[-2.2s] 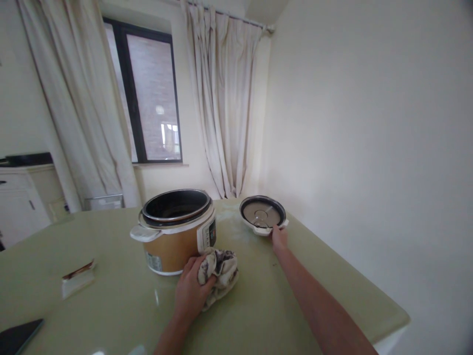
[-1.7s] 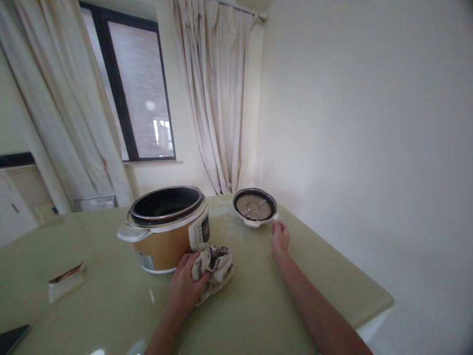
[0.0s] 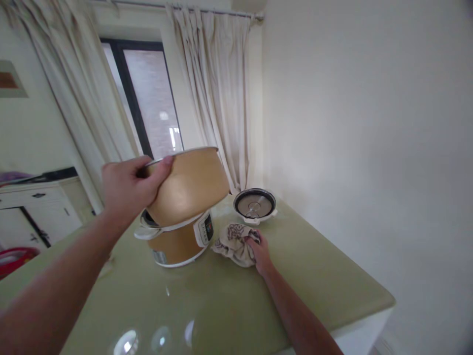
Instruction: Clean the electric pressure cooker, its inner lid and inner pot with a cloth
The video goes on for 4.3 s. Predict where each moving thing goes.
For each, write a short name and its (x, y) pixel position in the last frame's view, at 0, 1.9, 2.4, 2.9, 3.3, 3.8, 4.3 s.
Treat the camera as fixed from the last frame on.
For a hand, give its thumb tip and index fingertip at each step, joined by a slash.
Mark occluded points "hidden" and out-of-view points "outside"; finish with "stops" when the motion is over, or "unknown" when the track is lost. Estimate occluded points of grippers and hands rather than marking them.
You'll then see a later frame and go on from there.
patterned beige cloth: (236, 244) (244, 286) (222, 296) (242, 283) (252, 277) (217, 253) (263, 264)
gold inner pot with black interior: (185, 186) (220, 289) (221, 297) (229, 294) (231, 289) (236, 296) (231, 291)
left hand: (170, 160)/(150, 183) (247, 317)/(233, 325) (238, 309)/(201, 278) (228, 302)/(192, 266) (237, 315)/(220, 308) (244, 323)/(220, 326) (241, 315)/(221, 319)
right hand: (245, 238)/(248, 232) (238, 300)/(241, 290) (203, 297)/(200, 288) unknown

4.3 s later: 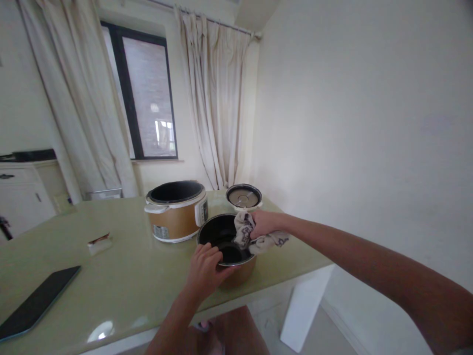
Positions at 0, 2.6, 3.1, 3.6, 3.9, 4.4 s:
patterned beige cloth: (251, 233) hidden hidden (251, 225) (249, 229) (234, 222)
left hand: (235, 265)/(220, 267) (261, 250)/(242, 258) (239, 267)/(218, 258) (257, 254)/(240, 255) (255, 250)/(243, 255) (238, 289)/(220, 283)

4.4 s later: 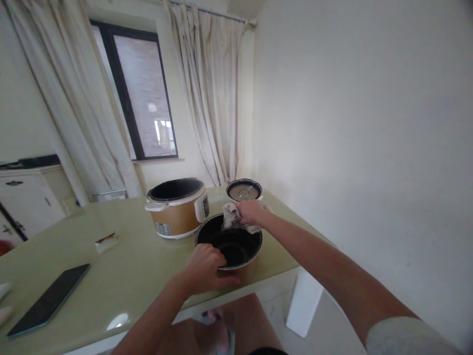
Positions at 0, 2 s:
gold inner pot with black interior: (229, 248) (214, 236)
left hand: (238, 279)/(221, 274) (238, 240)/(231, 245)
right hand: (238, 222)/(232, 205) (239, 224)/(244, 210)

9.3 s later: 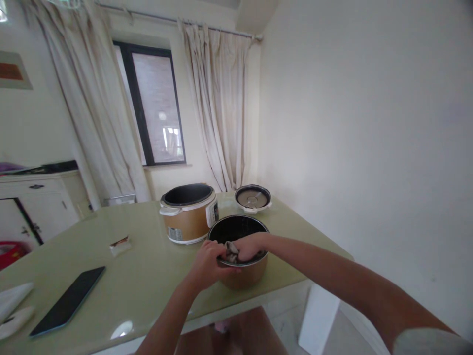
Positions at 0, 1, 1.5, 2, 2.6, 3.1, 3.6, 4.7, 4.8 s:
patterned beige cloth: (231, 252) (247, 245) (249, 241) (245, 245) (241, 250) (252, 238) (241, 249) (255, 243) (252, 247)
gold inner pot with black interior: (239, 251) (236, 241) (237, 237) (234, 237) (232, 240) (231, 241) (229, 239) (231, 247) (231, 246)
left hand: (238, 267)/(222, 264) (235, 251)/(235, 250) (230, 255)/(226, 250) (233, 254)/(231, 252) (231, 256)/(229, 254) (238, 257)/(230, 255) (230, 256)/(227, 256) (220, 268)/(213, 262) (217, 261)/(216, 254)
right hand: (237, 262)/(230, 261) (258, 279)/(238, 254) (256, 253)/(244, 238) (245, 256)/(239, 242) (246, 256)/(234, 247) (263, 245)/(244, 235) (244, 254)/(237, 249) (261, 252)/(248, 245) (258, 253)/(247, 246)

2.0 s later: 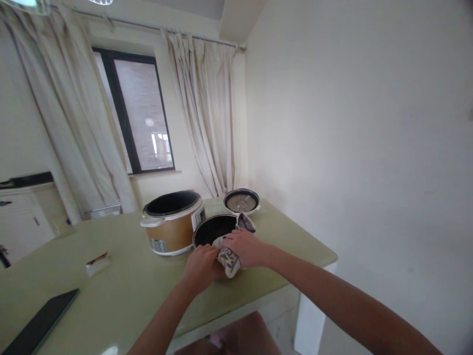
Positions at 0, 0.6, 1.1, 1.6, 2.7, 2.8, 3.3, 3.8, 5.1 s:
patterned beige cloth: (231, 252) (227, 258) (239, 244) (227, 257) (241, 249) (239, 254) (238, 252) (239, 257) (246, 243)
gold inner pot with black interior: (220, 245) (218, 248) (217, 249) (215, 247) (217, 256) (218, 254) (217, 249) (220, 252) (211, 259)
left hand: (219, 263)/(218, 261) (218, 265)/(215, 263) (224, 266)/(216, 264) (216, 265)/(213, 266) (206, 279)/(198, 273) (202, 272)/(202, 264) (199, 266)/(198, 261) (204, 269)/(203, 262) (232, 276)/(219, 276)
right hand: (232, 264)/(225, 250) (232, 264)/(220, 256) (250, 251)/(231, 242) (231, 261)/(223, 257) (247, 259)/(234, 252) (244, 260)/(233, 253) (242, 258)/(233, 251) (241, 259)/(230, 250) (241, 232)/(237, 237)

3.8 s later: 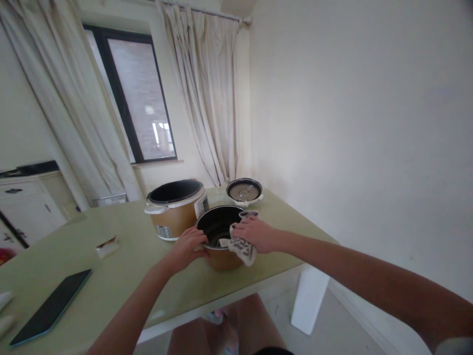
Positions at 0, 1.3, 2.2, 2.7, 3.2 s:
patterned beige cloth: (242, 244) (249, 230) (250, 229) (250, 248) (251, 244)
gold inner pot with black interior: (223, 239) (215, 245) (217, 246) (216, 238) (219, 240)
left hand: (208, 253)/(207, 247) (235, 261)/(222, 261) (228, 274)/(216, 268) (234, 254)/(228, 255) (236, 252)/(229, 256)
right hand: (244, 245)/(233, 237) (244, 220)/(240, 225) (244, 219)/(240, 223) (245, 242)/(249, 232) (250, 230)/(246, 227)

